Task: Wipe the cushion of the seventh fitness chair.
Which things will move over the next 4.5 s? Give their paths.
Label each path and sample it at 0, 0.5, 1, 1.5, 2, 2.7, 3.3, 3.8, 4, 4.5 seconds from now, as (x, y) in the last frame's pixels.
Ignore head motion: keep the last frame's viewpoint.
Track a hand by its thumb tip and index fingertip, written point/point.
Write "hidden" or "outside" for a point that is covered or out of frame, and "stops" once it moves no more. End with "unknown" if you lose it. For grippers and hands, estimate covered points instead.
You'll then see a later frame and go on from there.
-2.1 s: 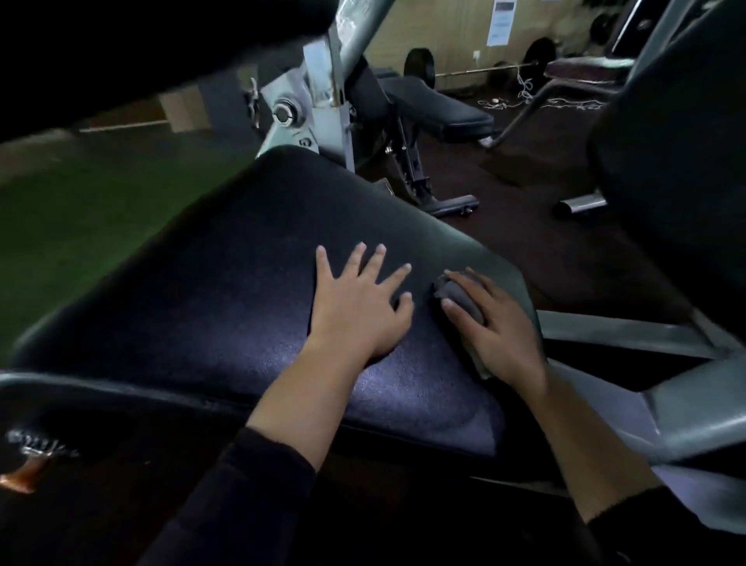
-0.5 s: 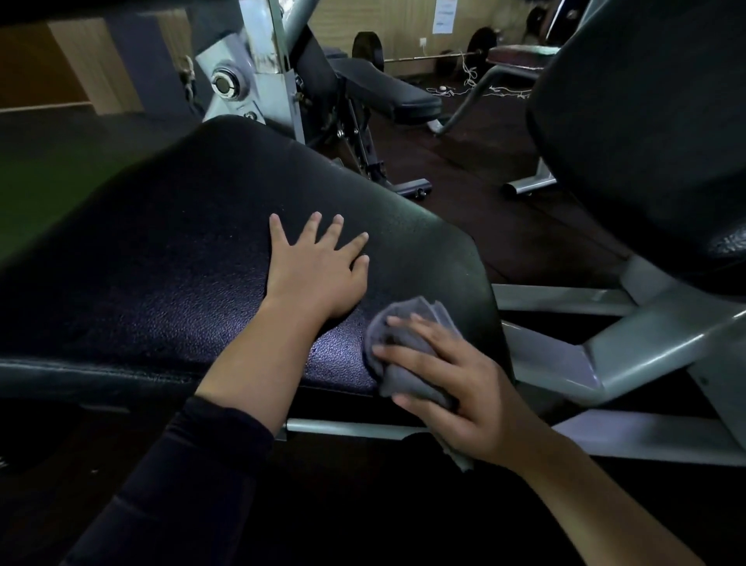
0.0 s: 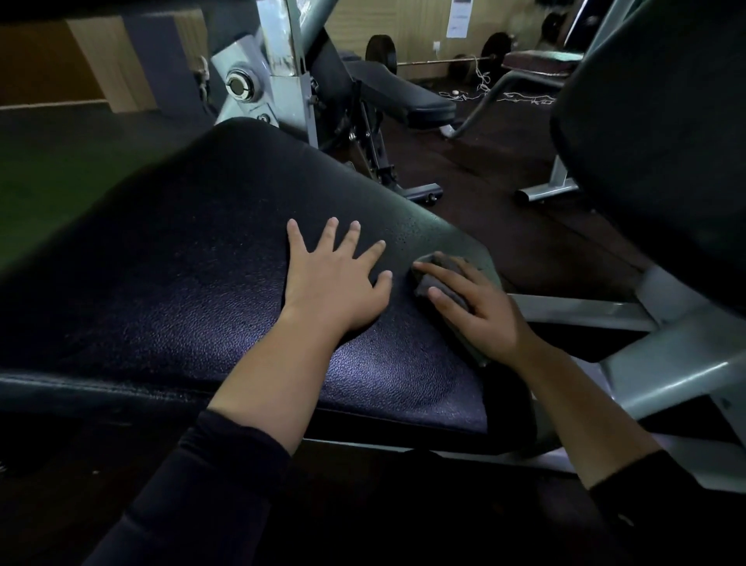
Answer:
gray cleaning cloth: (443, 287) (458, 236) (435, 222) (408, 224) (429, 266) (337, 298) (340, 301) (354, 300) (309, 340) (343, 273)
left hand: (390, 264)/(386, 230) (394, 264)/(388, 227) (394, 263)/(388, 227) (394, 265)/(388, 228) (390, 262)/(387, 231) (261, 286)/(279, 245) (257, 286)/(269, 241) (253, 285)/(267, 242) (250, 282)/(265, 240) (278, 243)/(284, 210)
right hand: (430, 290)/(417, 263) (445, 236)/(445, 223) (420, 220)/(419, 209) (392, 221)/(390, 207) (411, 266)/(409, 249) (303, 297)/(308, 249) (317, 316)/(304, 276) (337, 314)/(319, 277) (289, 373)/(268, 325) (326, 288)/(309, 254)

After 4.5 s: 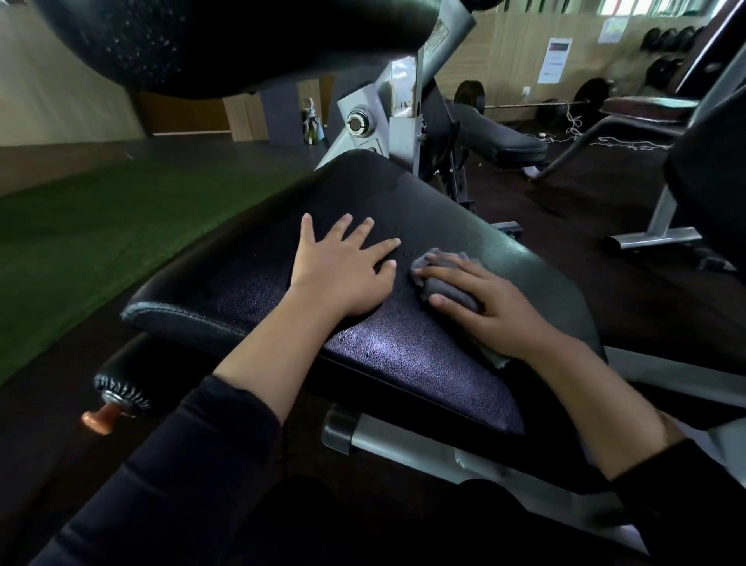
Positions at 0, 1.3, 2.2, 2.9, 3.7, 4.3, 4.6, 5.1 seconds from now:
gray cleaning cloth: (449, 286) (452, 288) (462, 246) (447, 224) (456, 198) (404, 241) (324, 261) (278, 276)
left hand: (394, 254)/(399, 228) (390, 242)/(395, 215) (421, 228)/(417, 205) (420, 228)/(412, 202) (417, 228)/(400, 197) (380, 247)/(378, 216) (268, 274)/(270, 234) (217, 263)/(235, 241)
right hand: (433, 297)/(418, 267) (436, 296)/(426, 270) (444, 250)/(436, 227) (433, 229)/(426, 213) (444, 197)/(442, 192) (384, 242)/(381, 229) (295, 263)/(288, 236) (245, 287)/(231, 248)

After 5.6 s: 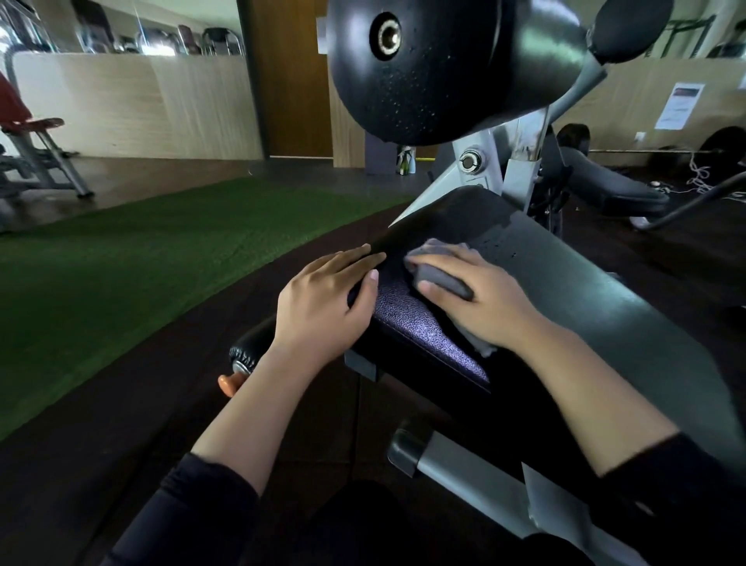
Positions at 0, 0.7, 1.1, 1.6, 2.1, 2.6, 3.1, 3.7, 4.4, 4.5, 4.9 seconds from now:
gray cleaning cloth: (443, 278) (440, 320) (478, 262) (454, 230) (457, 233) (465, 236) (492, 242) (466, 206) (456, 192) (462, 186) (450, 197)
left hand: (371, 266)/(382, 253) (375, 264)/(387, 246) (429, 249)/(429, 224) (430, 231)/(425, 215) (429, 228)/(428, 211) (434, 233)/(429, 210) (454, 237)/(436, 210) (470, 226)/(445, 196) stops
right hand: (419, 282)/(408, 254) (425, 347)/(403, 306) (464, 274)/(451, 248) (439, 236)/(429, 218) (439, 237)/(432, 218) (445, 238)/(441, 222) (482, 247)/(478, 222) (452, 204)/(443, 192) (446, 190)/(441, 181) (454, 183)/(451, 175) (438, 195)/(434, 185)

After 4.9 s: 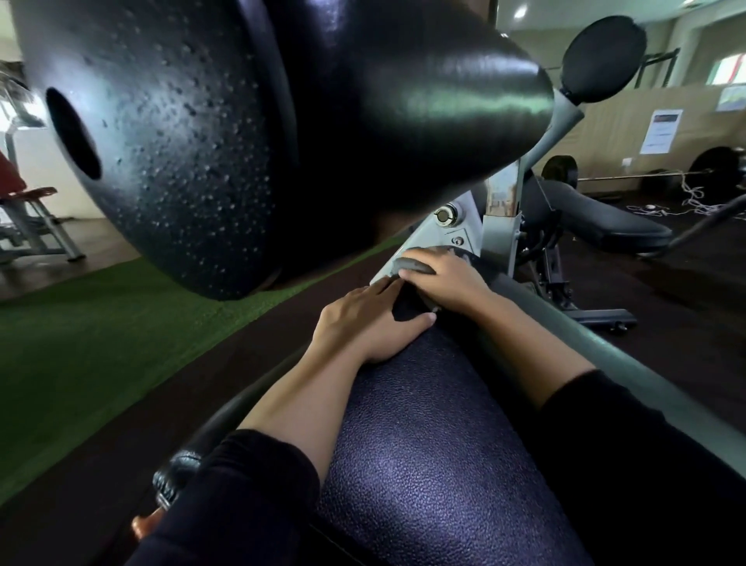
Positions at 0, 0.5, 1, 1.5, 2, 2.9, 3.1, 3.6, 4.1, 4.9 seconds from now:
gray cleaning cloth: (415, 268) (445, 268) (439, 309) (439, 297) (416, 318) (369, 317) (331, 385) (326, 379) (324, 368) (259, 405)
left hand: (438, 312)/(408, 272) (412, 283)/(399, 281) (452, 311)/(442, 279) (449, 278)/(429, 290) (422, 316)/(427, 299) (373, 321)/(375, 314) (335, 407)/(351, 364) (326, 389)/(339, 354) (319, 380)/(331, 355) (254, 405)/(276, 373)
right hand: (399, 268)/(396, 254) (435, 272)/(439, 250) (469, 313)/(465, 291) (471, 327)/(464, 297) (472, 324)/(466, 293) (471, 325)/(465, 294) (471, 325)/(465, 294) (375, 408)/(378, 354) (349, 444)/(359, 371) (350, 448)/(362, 372)

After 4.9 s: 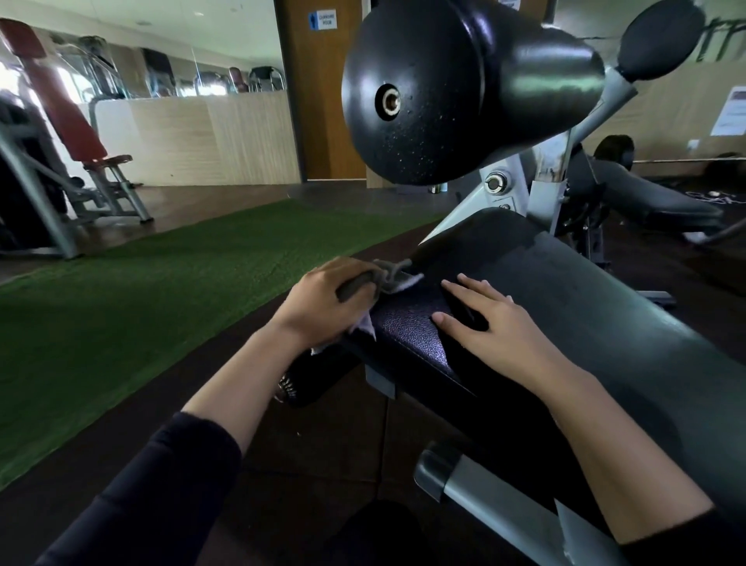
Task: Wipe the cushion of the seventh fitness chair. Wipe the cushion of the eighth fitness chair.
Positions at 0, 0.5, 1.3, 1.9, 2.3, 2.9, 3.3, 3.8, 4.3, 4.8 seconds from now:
gray cleaning cloth: (373, 287) (400, 292) (432, 282) (462, 310) (514, 296) outside outside (165, 114) (282, 107) (372, 100)
left hand: (373, 283)/(382, 270) (383, 260)/(387, 244) (386, 282)/(395, 259) (409, 307)/(397, 284) (404, 199)/(367, 225) outside outside (117, 94)/(127, 105) (259, 99)/(266, 104) (355, 87)/(364, 92)
right hand: (435, 313)/(439, 275) (424, 273)/(427, 250) (412, 290)/(415, 256) (455, 327)/(448, 292) (508, 307)/(472, 257) outside/(26, 108) outside (154, 114)/(171, 112) (278, 106)/(288, 105) (366, 100)/(377, 99)

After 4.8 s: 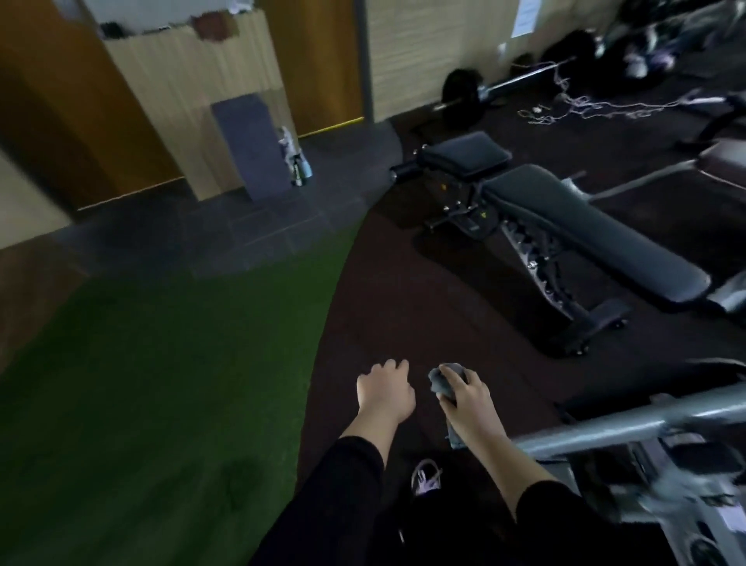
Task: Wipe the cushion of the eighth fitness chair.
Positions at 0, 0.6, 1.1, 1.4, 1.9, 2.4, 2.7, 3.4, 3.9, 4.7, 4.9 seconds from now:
gray cleaning cloth: (445, 385) (474, 240) (540, 209) (581, 199) (618, 211) (619, 223) (620, 223) (616, 228) stops
left hand: (407, 379)/(404, 356) (451, 226)/(454, 217) (518, 188)/(526, 184) (562, 185)/(570, 183) (596, 199)/(604, 196) (608, 223)/(616, 218) (610, 223)/(617, 217) (613, 220)/(616, 219) (611, 218)/(613, 213) (618, 225)/(625, 217) (613, 217)/(625, 212)
right hand: (443, 397)/(442, 368) (470, 246)/(474, 230) (531, 212)/(544, 205) (571, 200)/(584, 195) (609, 214)/(619, 208) (613, 224)/(621, 220) (614, 223)/(622, 219) (621, 212)/(626, 219) (620, 227)/(625, 227) (632, 223)/(633, 220) (619, 233)/(627, 234)

